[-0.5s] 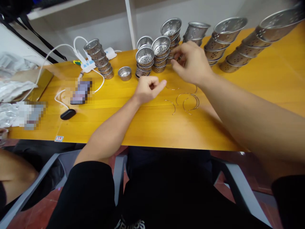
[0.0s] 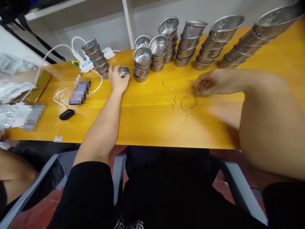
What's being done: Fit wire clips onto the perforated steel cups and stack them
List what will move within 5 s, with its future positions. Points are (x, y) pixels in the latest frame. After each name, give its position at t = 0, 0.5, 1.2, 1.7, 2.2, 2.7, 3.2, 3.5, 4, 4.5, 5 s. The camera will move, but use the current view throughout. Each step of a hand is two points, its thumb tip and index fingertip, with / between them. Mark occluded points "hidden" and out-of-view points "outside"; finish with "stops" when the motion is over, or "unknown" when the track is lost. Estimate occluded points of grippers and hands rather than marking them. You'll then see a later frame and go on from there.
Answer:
perforated steel cup: (123, 72) (137, 74) (164, 79) (163, 79) (159, 79) (152, 77) (148, 75) (152, 76) (158, 78) stops
stack of perforated steel cups: (142, 63) (142, 63) (142, 63) (142, 63) (142, 63) (134, 60) stops
curved wire clip: (172, 104) (172, 104) (172, 104) (176, 99) (178, 90) (177, 90) (177, 89) (176, 84) (178, 70) (181, 68) (178, 69)
right hand: (195, 94)/(196, 92) (193, 88)/(190, 85) (170, 90)/(169, 84) (172, 96)/(168, 93) (186, 96)/(185, 98) (184, 97)/(185, 96) (184, 95)/(184, 94) (184, 87)/(179, 87) (174, 74)/(173, 75) (173, 72)/(176, 73) (171, 72)/(171, 71)

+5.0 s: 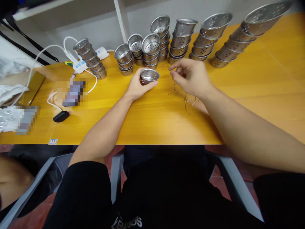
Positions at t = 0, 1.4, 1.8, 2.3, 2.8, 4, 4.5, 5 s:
perforated steel cup: (149, 77) (155, 83) (157, 85) (155, 83) (155, 82) (141, 73) stops
perforated steel cup: (81, 46) (81, 46) (81, 46) (81, 46) (81, 46) (81, 46) (81, 46) (78, 39)
perforated steel cup: (86, 54) (86, 54) (86, 54) (86, 54) (86, 54) (86, 54) (86, 54) (83, 47)
perforated steel cup: (91, 62) (91, 62) (91, 62) (91, 62) (91, 62) (91, 62) (91, 62) (88, 53)
curved wire clip: (170, 67) (161, 80) (158, 86) (157, 86) hidden hidden hidden hidden
left hand: (158, 84)/(150, 72) (165, 88)/(160, 82) (164, 96)/(160, 81) (163, 94)/(159, 77) (161, 94)/(157, 73) (140, 76)/(133, 71) (111, 54)/(98, 54) unknown
right hand: (163, 71)/(163, 70) (156, 76)/(160, 83) (161, 86)/(165, 85) (158, 85)/(160, 77) (159, 89)/(154, 86) (157, 89)/(157, 84) stops

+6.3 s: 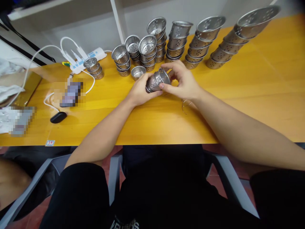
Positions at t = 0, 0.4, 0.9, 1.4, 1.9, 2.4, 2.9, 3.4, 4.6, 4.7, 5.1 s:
perforated steel cup: (163, 77) (167, 71) (176, 70) (166, 77) stops
perforated steel cup: (156, 82) (156, 81) (153, 77) (151, 77) (169, 59) (170, 67) stops
perforated steel cup: (150, 86) (148, 86) (144, 83) (144, 84) (147, 84) (148, 83) (150, 84) (150, 85) (149, 80) (149, 81) (154, 83)
curved wire clip: hidden hidden hidden hidden hidden hidden (192, 94) (190, 92) (167, 76) (165, 76) (157, 79)
left hand: (162, 94)/(156, 75) (160, 93)/(155, 76) (158, 87)/(151, 73) (159, 86)/(150, 74) (158, 92)/(149, 72) (157, 93)/(148, 71) (153, 93)/(150, 75) (154, 94)/(151, 76) (153, 91)/(150, 72) (154, 91)/(150, 72) (159, 92)/(154, 76)
right hand: (156, 89)/(154, 67) (160, 82)/(160, 63) (166, 74)/(172, 64) (161, 78)/(161, 57) (166, 70)/(164, 69) (168, 75)/(168, 71) (190, 103)/(184, 90) (184, 92)/(183, 94) (168, 82)/(165, 81) (164, 80)/(164, 79) (154, 81)/(155, 80)

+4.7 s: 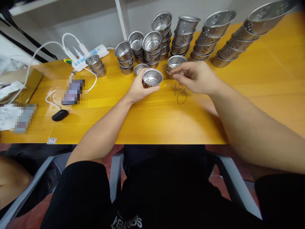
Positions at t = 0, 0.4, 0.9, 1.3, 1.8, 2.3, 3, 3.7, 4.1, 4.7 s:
perforated steel cup: (152, 79) (157, 81) (159, 82) (160, 82) (158, 83) (158, 82) (156, 80) (156, 79) (147, 67) (141, 65)
curved wire clip: (170, 74) (161, 76) (161, 75) (161, 76) (158, 84) (157, 84) (156, 83) hidden hidden hidden
left hand: (157, 89)/(153, 70) (162, 90)/(157, 74) (167, 95)/(159, 74) (168, 91)/(160, 75) (165, 94)/(160, 77) (164, 93)/(160, 76) (162, 89)/(156, 71) (161, 88)/(156, 69) (153, 77)/(142, 60) (146, 72)/(134, 56)
right hand: (168, 78)/(168, 77) (158, 78)/(158, 78) (158, 77)/(158, 76) (156, 75)/(158, 74) (157, 84)/(166, 82) (157, 85)/(165, 84) (158, 83)/(163, 75) (156, 92)/(153, 83) (164, 74)/(164, 66) (161, 78)/(164, 74)

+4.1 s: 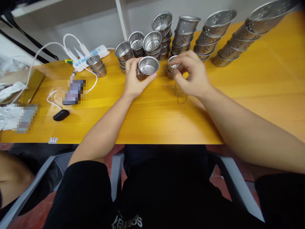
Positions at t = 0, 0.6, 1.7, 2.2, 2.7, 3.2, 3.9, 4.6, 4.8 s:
perforated steel cup: (175, 64) (175, 64) (174, 64) (178, 65) (180, 54) (161, 77) stops
perforated steel cup: (148, 67) (141, 65) stops
curved wire clip: hidden hidden hidden hidden hidden hidden (177, 85) (174, 91) (171, 91)
left hand: (153, 77)/(143, 60) (147, 72)/(135, 56) (146, 72)/(137, 59) (156, 77)/(154, 67) (157, 81)/(158, 67) (163, 90)/(158, 67) (162, 92)/(157, 71) stops
right hand: (164, 74)/(164, 66) (162, 78)/(164, 74) (171, 68)/(173, 65) (170, 73)/(178, 70) (173, 65)/(175, 63) (169, 80)/(167, 64) (184, 86)/(180, 84) (177, 93)/(177, 91) (173, 94)/(174, 92)

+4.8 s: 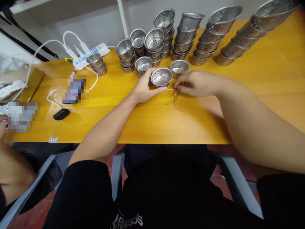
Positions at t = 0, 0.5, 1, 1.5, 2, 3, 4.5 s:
curved wire clip: (173, 90) (173, 95) (172, 89) (176, 83) (179, 67) (170, 71) (162, 80)
left hand: (166, 90)/(160, 71) (165, 91)/(160, 71) (164, 90)/(160, 68) (164, 88)/(158, 68) (160, 85)/(155, 65) (170, 97)/(164, 70) (166, 89)/(161, 70)
right hand: (175, 93)/(176, 91) (172, 97)/(175, 93) (171, 89)/(176, 89) (175, 71)/(186, 73) (180, 69)/(179, 69) (163, 70)/(171, 74) (164, 80)/(167, 75)

